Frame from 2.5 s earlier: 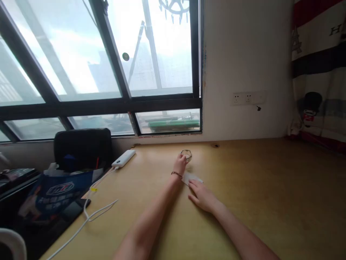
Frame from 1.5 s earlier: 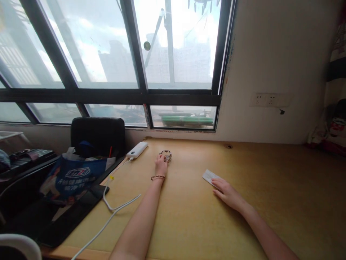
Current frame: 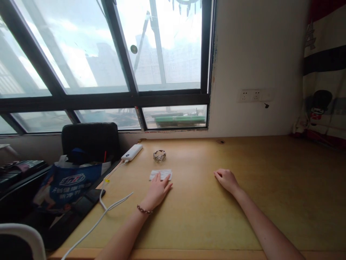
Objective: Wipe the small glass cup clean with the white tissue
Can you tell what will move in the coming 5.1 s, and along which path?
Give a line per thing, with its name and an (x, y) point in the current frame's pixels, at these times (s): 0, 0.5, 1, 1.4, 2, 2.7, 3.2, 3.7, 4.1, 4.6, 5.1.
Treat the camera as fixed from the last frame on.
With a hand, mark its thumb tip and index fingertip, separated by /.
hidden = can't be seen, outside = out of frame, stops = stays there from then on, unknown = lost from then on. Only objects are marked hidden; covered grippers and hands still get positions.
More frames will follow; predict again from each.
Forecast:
white tissue: (161, 175) (154, 178) (152, 179) (152, 179) (152, 179) (152, 179) (152, 179) (170, 169) (197, 174) (194, 174) (192, 170)
left hand: (171, 184)/(171, 175) (163, 186)/(164, 179) (162, 183)/(162, 179) (173, 181)/(177, 179) (198, 174)/(201, 179) (197, 173)/(200, 180) (193, 172)/(194, 172) (186, 171)/(181, 163) (194, 177)/(194, 179) (191, 169)/(188, 163) (194, 170)/(195, 172)
right hand: (216, 172)/(217, 178) (215, 173)/(215, 177) (215, 173)/(214, 176) (210, 171)/(210, 180) (197, 173)/(192, 185) (196, 172)/(190, 179) (196, 172)/(192, 183) (199, 170)/(198, 179) (203, 172)/(201, 172) (199, 174)/(197, 172) (197, 171)/(194, 172)

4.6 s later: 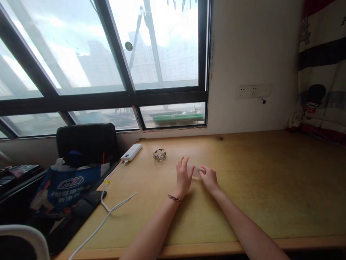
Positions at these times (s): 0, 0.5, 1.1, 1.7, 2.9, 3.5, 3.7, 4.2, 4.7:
small glass cup: (159, 155) (159, 155) (159, 155) (159, 155) (163, 158) (197, 163) (197, 165) (194, 165) (190, 162)
white tissue: (196, 170) (194, 167) (196, 168) (197, 168) (198, 175) (202, 167) (201, 169) (201, 168) (200, 166)
left hand: (192, 166)/(189, 160) (196, 167)/(196, 169) (196, 167)/(196, 169) (189, 166)/(190, 165) (166, 162)/(166, 160) (198, 175)/(201, 169) (197, 174)/(192, 159) (198, 175)/(192, 162) (193, 170)/(185, 158)
right hand: (200, 171)/(198, 169) (199, 168)/(195, 169) (199, 167)/(199, 170) (202, 167)/(201, 165) (203, 168)/(203, 170) (203, 163)/(202, 164) (204, 162)/(202, 164) (209, 161)/(203, 164) (203, 169)/(199, 165)

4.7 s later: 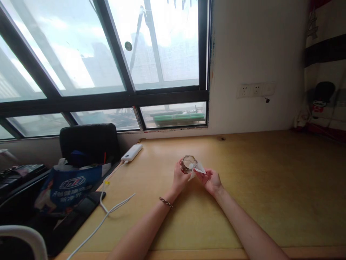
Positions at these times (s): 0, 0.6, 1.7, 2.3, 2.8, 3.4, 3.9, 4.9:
small glass cup: (189, 164) (188, 165) (197, 172) (197, 171) (197, 172) (196, 173) (197, 174) (198, 169)
white tissue: (199, 168) (197, 167) (202, 169) (200, 176) (200, 180) (204, 175) (203, 175) (201, 175)
left hand: (193, 171)/(184, 159) (194, 172)/(186, 164) (201, 182)/(195, 163) (196, 174)/(196, 164) (192, 167)/(199, 168) (194, 170)/(199, 169) stops
right hand: (203, 171)/(198, 166) (196, 173)/(194, 169) (203, 167)/(203, 166) (200, 170)/(200, 173) (201, 172)/(201, 175) (203, 167)/(204, 171) unknown

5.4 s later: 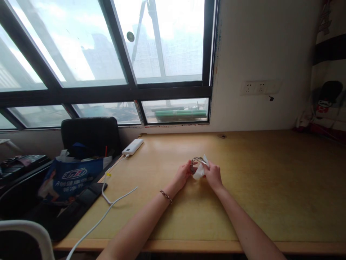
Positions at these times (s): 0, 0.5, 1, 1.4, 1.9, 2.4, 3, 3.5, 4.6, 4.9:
small glass cup: (198, 167) (200, 166) (196, 175) (195, 178) (201, 166) (200, 165) (209, 164) (204, 168) (202, 170) (205, 163)
white tissue: (201, 170) (201, 175) (200, 178) (200, 181) (203, 175) (202, 173) (201, 167) (203, 168) (197, 167) (200, 167)
left hand: (190, 161)/(198, 163) (199, 171)/(200, 164) (195, 170)/(197, 175) (195, 172)/(195, 177) (200, 170)/(199, 163) (199, 171)/(195, 167) (198, 166)/(202, 172) (196, 165)/(197, 169) (198, 170)/(196, 172) (202, 172)/(201, 172)
right hand: (203, 164)/(202, 167) (202, 166)/(199, 170) (200, 169)/(201, 172) (198, 171)/(200, 174) (205, 165)/(204, 168) (205, 164)/(203, 166) (206, 163)/(203, 161) (200, 166)/(197, 163) (206, 162)/(205, 163) (209, 161)/(209, 160)

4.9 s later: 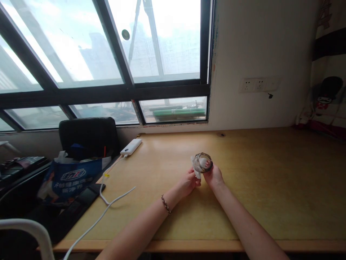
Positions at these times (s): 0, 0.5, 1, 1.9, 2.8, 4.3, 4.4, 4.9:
small glass cup: (203, 162) (199, 166) (197, 170) (200, 167) (206, 162) (199, 168) stops
white tissue: (197, 166) (186, 161) (190, 161) (192, 165) (198, 169) (203, 170) (203, 170) (196, 169)
left hand: (200, 172)/(199, 171) (189, 165)/(191, 163) (190, 163)/(193, 165) (192, 164)/(195, 171) (194, 175)/(198, 162) (200, 181)/(207, 169) (199, 181)/(206, 168) (190, 174)/(195, 161)
right hand: (207, 161)/(207, 160) (206, 160)/(204, 159) (204, 163)/(202, 161) (208, 162)/(207, 159) (213, 160)/(214, 161) (207, 162)/(206, 161) stops

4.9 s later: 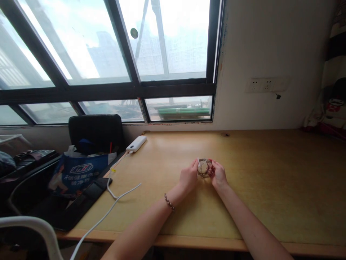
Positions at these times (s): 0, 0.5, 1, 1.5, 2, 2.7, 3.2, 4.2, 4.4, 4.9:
small glass cup: (204, 168) (208, 166) (211, 162) (208, 165) (208, 165) (208, 165) (210, 162) (200, 162) (200, 162) (202, 166)
white tissue: (201, 168) (202, 165) (202, 165) (207, 169) (201, 166) (204, 165) (208, 168) (196, 165) (194, 164) (198, 159)
left hand: (195, 172)/(200, 159) (200, 175)/(209, 164) (197, 177)/(207, 163) (203, 181)/(214, 169) (199, 177)/(205, 163) (197, 177)/(204, 162) (206, 179)/(211, 166) (194, 160)/(198, 162) (196, 162)/(198, 162) (201, 169)/(204, 166)
right hand: (211, 161)/(210, 160) (212, 161)/(211, 160) (219, 159)/(219, 157) (214, 161)/(213, 160) (215, 161)/(215, 160) (214, 160)/(215, 159) (217, 158)/(217, 157) (207, 158)/(202, 159) (206, 159)/(203, 159) (206, 159)/(207, 163)

